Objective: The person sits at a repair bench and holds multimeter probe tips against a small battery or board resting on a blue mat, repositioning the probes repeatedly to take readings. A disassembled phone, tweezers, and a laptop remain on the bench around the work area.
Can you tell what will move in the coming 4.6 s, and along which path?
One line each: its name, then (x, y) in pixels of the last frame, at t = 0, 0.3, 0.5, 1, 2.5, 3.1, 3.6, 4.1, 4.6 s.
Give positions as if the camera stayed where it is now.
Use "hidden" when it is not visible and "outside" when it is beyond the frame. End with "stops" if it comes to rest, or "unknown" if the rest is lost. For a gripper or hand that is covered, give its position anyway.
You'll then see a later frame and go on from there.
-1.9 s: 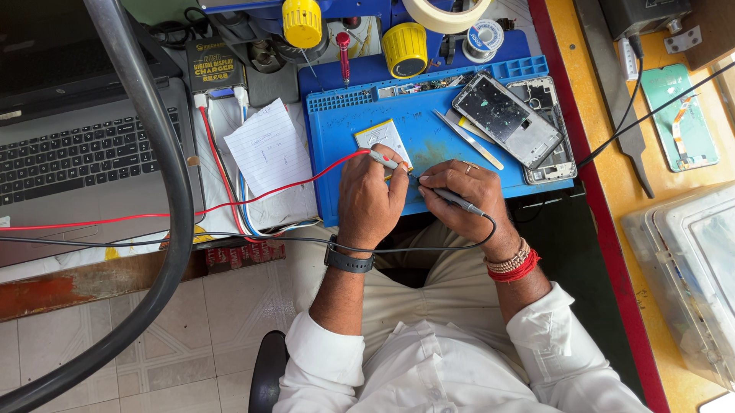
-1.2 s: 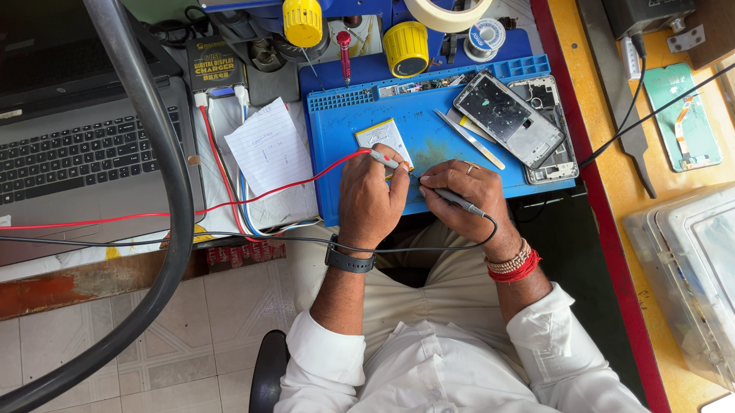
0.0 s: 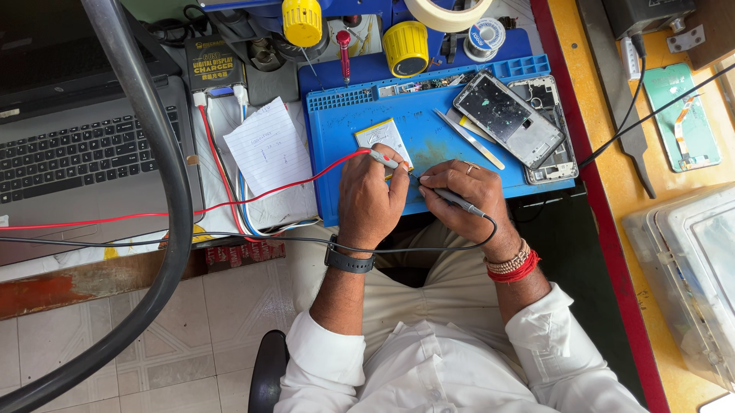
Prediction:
grey multimeter probe with red lead: (385, 161) (385, 160) (384, 160) (369, 163) (364, 164) stops

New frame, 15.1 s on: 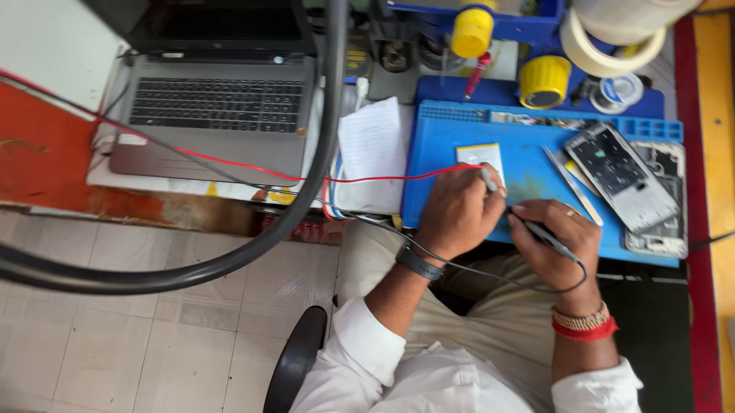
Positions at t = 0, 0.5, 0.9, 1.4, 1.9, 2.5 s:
grey multimeter probe with red lead: (489, 181) (489, 167) (488, 166) (491, 172) (481, 184) (477, 186)

